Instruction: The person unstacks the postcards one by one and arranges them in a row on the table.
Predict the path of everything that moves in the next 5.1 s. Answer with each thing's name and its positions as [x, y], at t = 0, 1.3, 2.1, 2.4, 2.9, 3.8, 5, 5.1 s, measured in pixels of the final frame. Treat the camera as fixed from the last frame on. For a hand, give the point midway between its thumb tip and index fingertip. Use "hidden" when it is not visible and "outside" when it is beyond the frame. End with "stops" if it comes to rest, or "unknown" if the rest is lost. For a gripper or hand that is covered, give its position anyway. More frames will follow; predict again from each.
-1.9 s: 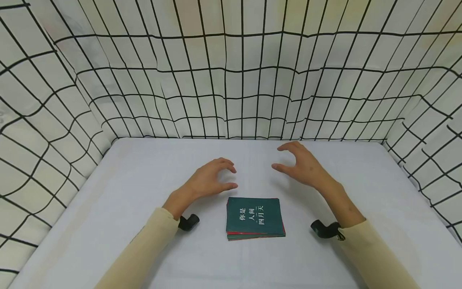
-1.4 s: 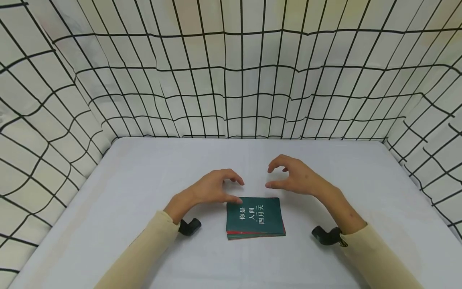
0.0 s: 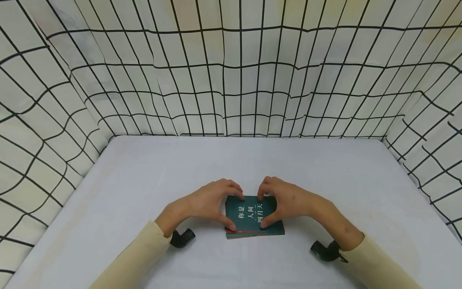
green postcard with three lines of white text: [253, 214] [252, 212] [249, 202] [247, 196] [242, 178] [229, 169] [211, 159] [208, 159]
left hand: [231, 213] [232, 215] [229, 208] [227, 198] [220, 180] [209, 172] [183, 163] [181, 163]
right hand: [251, 213] [252, 217] [244, 207] [243, 203] [242, 180] [241, 165] [226, 157] [224, 157]

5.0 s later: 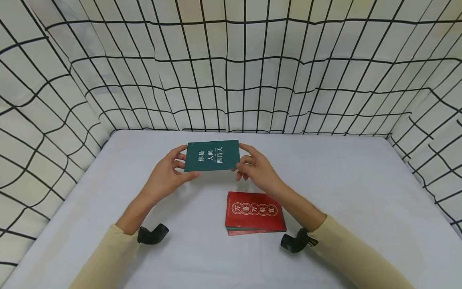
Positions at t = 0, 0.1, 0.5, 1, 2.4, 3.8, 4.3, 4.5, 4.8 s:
green postcard with three lines of white text: [213, 156] [210, 156] [205, 154] [198, 152] [174, 142] [162, 146] [157, 146] [156, 147] [153, 148]
left hand: [185, 159] [183, 159] [177, 157] [170, 153] [144, 144] [133, 147] [130, 148] [128, 148] [125, 150]
right hand: [228, 153] [227, 154] [222, 154] [214, 153] [190, 149] [175, 156] [172, 157] [169, 159] [167, 160]

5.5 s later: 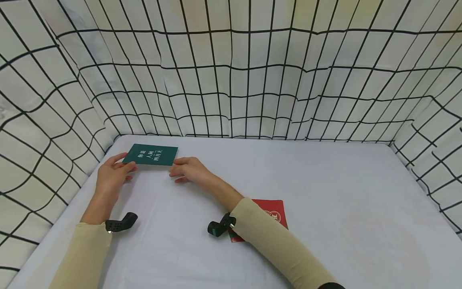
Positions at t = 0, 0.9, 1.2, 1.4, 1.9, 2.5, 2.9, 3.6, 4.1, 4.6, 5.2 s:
left hand: [123, 157] [117, 157] [116, 159] [115, 159] [113, 161] [111, 163] [121, 156] [161, 156] [175, 161] [190, 167] [208, 177]
right hand: [164, 166] [156, 166] [156, 166] [155, 167] [155, 167] [157, 168] [163, 165] [188, 160] [200, 161] [210, 166] [224, 170]

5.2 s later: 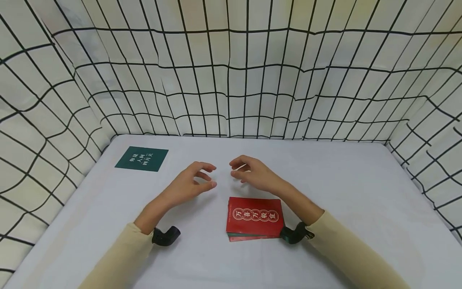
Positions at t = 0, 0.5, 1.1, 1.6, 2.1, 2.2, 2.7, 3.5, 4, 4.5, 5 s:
red postcard with white circled characters: [256, 217] [256, 217] [256, 217] [256, 217] [256, 217] [256, 217] [257, 218] [259, 218] [259, 215] [255, 208] [251, 197]
left hand: [206, 176] [215, 186] [222, 197] [227, 206] [229, 211] [229, 211] [231, 215] [231, 216] [232, 214] [231, 207] [226, 198]
right hand: [222, 170] [229, 181] [236, 187] [247, 197] [249, 209] [249, 212] [249, 220] [251, 218] [250, 215] [246, 209] [245, 201]

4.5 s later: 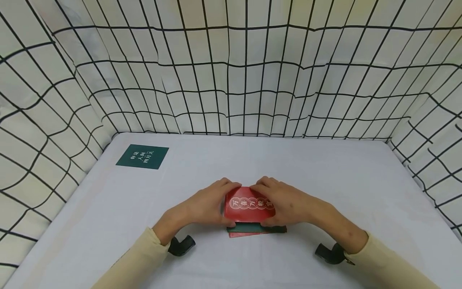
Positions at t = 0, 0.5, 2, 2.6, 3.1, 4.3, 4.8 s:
red postcard with white circled characters: [252, 205] [248, 194] [242, 179] [241, 177] [235, 172] [218, 164] [211, 160]
left hand: [230, 205] [226, 196] [221, 182] [217, 181] [206, 175] [188, 169] [181, 165]
right hand: [246, 207] [244, 199] [251, 170] [250, 168] [248, 165] [231, 162] [225, 157]

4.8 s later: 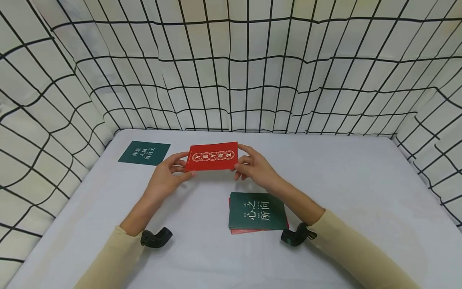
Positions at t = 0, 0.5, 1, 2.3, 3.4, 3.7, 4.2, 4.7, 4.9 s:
red postcard with white circled characters: [212, 157] [207, 153] [199, 151] [190, 151] [189, 157] stops
left hand: [183, 162] [176, 157] [167, 154] [159, 157] [163, 162] [167, 160] [190, 164] [212, 174] [216, 179]
right hand: [227, 154] [221, 152] [213, 153] [201, 154] [200, 157] [204, 157] [218, 160] [232, 165] [237, 169]

